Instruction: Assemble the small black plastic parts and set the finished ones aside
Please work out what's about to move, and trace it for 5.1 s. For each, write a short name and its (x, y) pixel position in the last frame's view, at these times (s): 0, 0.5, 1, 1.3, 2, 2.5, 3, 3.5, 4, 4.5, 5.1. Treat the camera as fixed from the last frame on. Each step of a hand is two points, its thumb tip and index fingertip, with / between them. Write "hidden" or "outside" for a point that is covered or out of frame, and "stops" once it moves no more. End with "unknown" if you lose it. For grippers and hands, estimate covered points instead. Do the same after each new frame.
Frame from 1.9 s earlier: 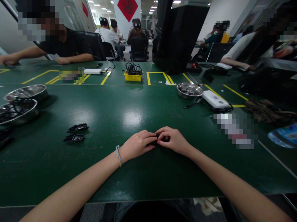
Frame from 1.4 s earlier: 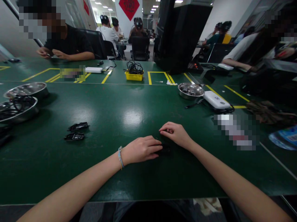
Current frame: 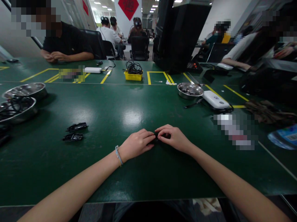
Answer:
small black plastic part: (158, 137) (158, 138) (158, 137) (158, 137) (188, 127) (206, 123) stops
small black plastic part: (73, 137) (73, 137) (73, 137) (73, 137) (73, 137) (73, 137) (73, 137) (73, 137) (73, 139) (73, 141) (149, 134)
left hand: (153, 145)/(156, 139) (154, 145)/(156, 139) (153, 145)/(157, 138) (154, 144)/(157, 138) (184, 133)/(188, 129) (204, 127)/(206, 123) (207, 125)/(207, 117) (194, 139)/(197, 122) (98, 129)/(95, 115) (83, 139)/(69, 124) (145, 137)/(146, 127)
right hand: (160, 138)/(158, 140) (160, 140)/(159, 141) (161, 144)/(158, 141) (162, 144)/(159, 141) (190, 130)/(188, 131) (208, 123)/(207, 126) (212, 121)/(212, 121) (231, 120)/(229, 115) (179, 135)/(175, 135) (166, 134)/(161, 133) (149, 136)/(149, 130)

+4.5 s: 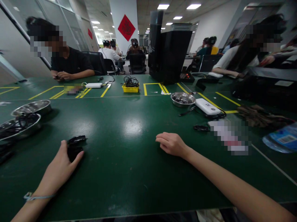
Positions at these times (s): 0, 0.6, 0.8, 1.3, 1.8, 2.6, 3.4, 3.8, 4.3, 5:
small black plastic part: (72, 154) (144, 144) (148, 140) (148, 137) (147, 138) (146, 143) (148, 144) (147, 145) (151, 145) (151, 145)
tiny metal pin: hidden hidden hidden hidden hidden (158, 118) (158, 118) (158, 118) (158, 118) (163, 113)
left hand: (81, 151)/(69, 137) (141, 147)/(142, 137) (145, 144)/(148, 133) (147, 141)/(149, 133) (145, 141)/(146, 132) (147, 147)/(147, 140) (149, 150)/(151, 142) stops
right hand: (161, 143)/(156, 142) (145, 146)/(145, 139) (149, 143)/(149, 136) (149, 143)/(147, 135) (153, 140)/(149, 136) (165, 144)/(165, 145) (151, 144)/(150, 145) (151, 146)/(150, 147) (150, 146)/(150, 147) (165, 114)/(166, 114)

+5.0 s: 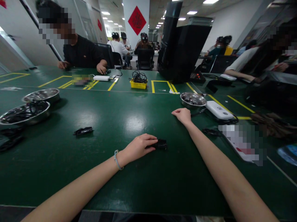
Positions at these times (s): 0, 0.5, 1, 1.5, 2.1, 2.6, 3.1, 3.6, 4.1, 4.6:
small black plastic part: (158, 144) (159, 144) (159, 142) (159, 144) (159, 142) (155, 140) (159, 142) (159, 142) (158, 142) (163, 141)
tiny metal pin: (172, 113) (167, 139) hidden hidden hidden hidden hidden hidden hidden hidden
right hand: (173, 114)/(173, 114) (168, 136)/(168, 137) (160, 144)/(158, 144) (160, 145)/(158, 146) (161, 142)/(161, 144) (166, 149)/(165, 151) (164, 142)/(162, 143) (161, 143)/(159, 144) (161, 146)/(158, 143) (166, 145)/(164, 143)

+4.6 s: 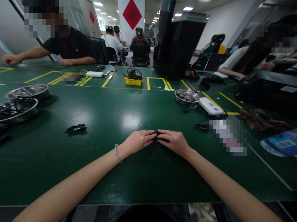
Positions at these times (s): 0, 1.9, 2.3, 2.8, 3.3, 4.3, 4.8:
small black plastic part: (157, 136) (205, 132) stops
small black plastic part: (76, 129) (92, 128) (144, 129) (150, 130) (153, 132) (149, 134) (149, 135)
left hand: (153, 141)/(157, 136) (101, 133)/(96, 122) (150, 140)/(149, 127) (146, 133)/(148, 125) (151, 135)/(153, 127) (145, 138)/(149, 128) (147, 139)/(152, 132)
right hand: (160, 140)/(158, 138) (155, 137)/(152, 139) (152, 136)/(151, 128) (154, 137)/(153, 129) (153, 139)/(152, 130) (166, 138)/(165, 138) (152, 135)/(151, 136)

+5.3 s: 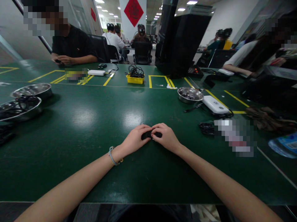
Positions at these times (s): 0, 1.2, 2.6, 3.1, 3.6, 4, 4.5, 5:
small black plastic part: (150, 134) (152, 134) (155, 135) (155, 135) (153, 134) (150, 131) (147, 129) (154, 134)
left hand: (149, 138)/(155, 131) (149, 138)/(154, 133) (150, 140)/(155, 134) (150, 140)/(156, 134) (149, 138)/(153, 133) (148, 136)/(151, 130) (147, 132)/(149, 127) (150, 140)/(154, 134)
right hand: (153, 135)/(152, 136) (156, 142)/(156, 144) (156, 137)/(154, 137) (156, 136)/(154, 138) (160, 131)/(159, 132) (161, 131)/(159, 129) (160, 133)/(160, 134) (163, 136)/(163, 136)

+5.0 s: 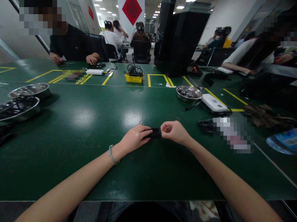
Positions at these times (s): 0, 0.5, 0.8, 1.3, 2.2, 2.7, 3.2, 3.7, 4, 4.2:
small black plastic part: (205, 124) (205, 124) (205, 124) (205, 124) (205, 124) (205, 124) (205, 124) (208, 123) (194, 121) (176, 123)
small black plastic part: (153, 133) (153, 133) (153, 134) (153, 134) (154, 132) (177, 134) (217, 134) (211, 134) stops
left hand: (150, 138)/(153, 132) (150, 139)/(154, 133) (150, 139)/(154, 134) (150, 139)/(154, 133) (150, 136)/(154, 131) (172, 138)/(177, 134) (207, 141)/(213, 134) (216, 140)/(206, 124) (196, 136)/(193, 123) (172, 139)/(174, 125)
right hand: (162, 134)/(162, 134) (156, 134)/(155, 136) (156, 135)/(156, 136) (157, 135)/(155, 136) (156, 133)/(155, 134) (180, 135)/(178, 137) (220, 135)/(218, 130) (225, 129)/(225, 126) (211, 127)/(209, 124) (181, 128)/(178, 119)

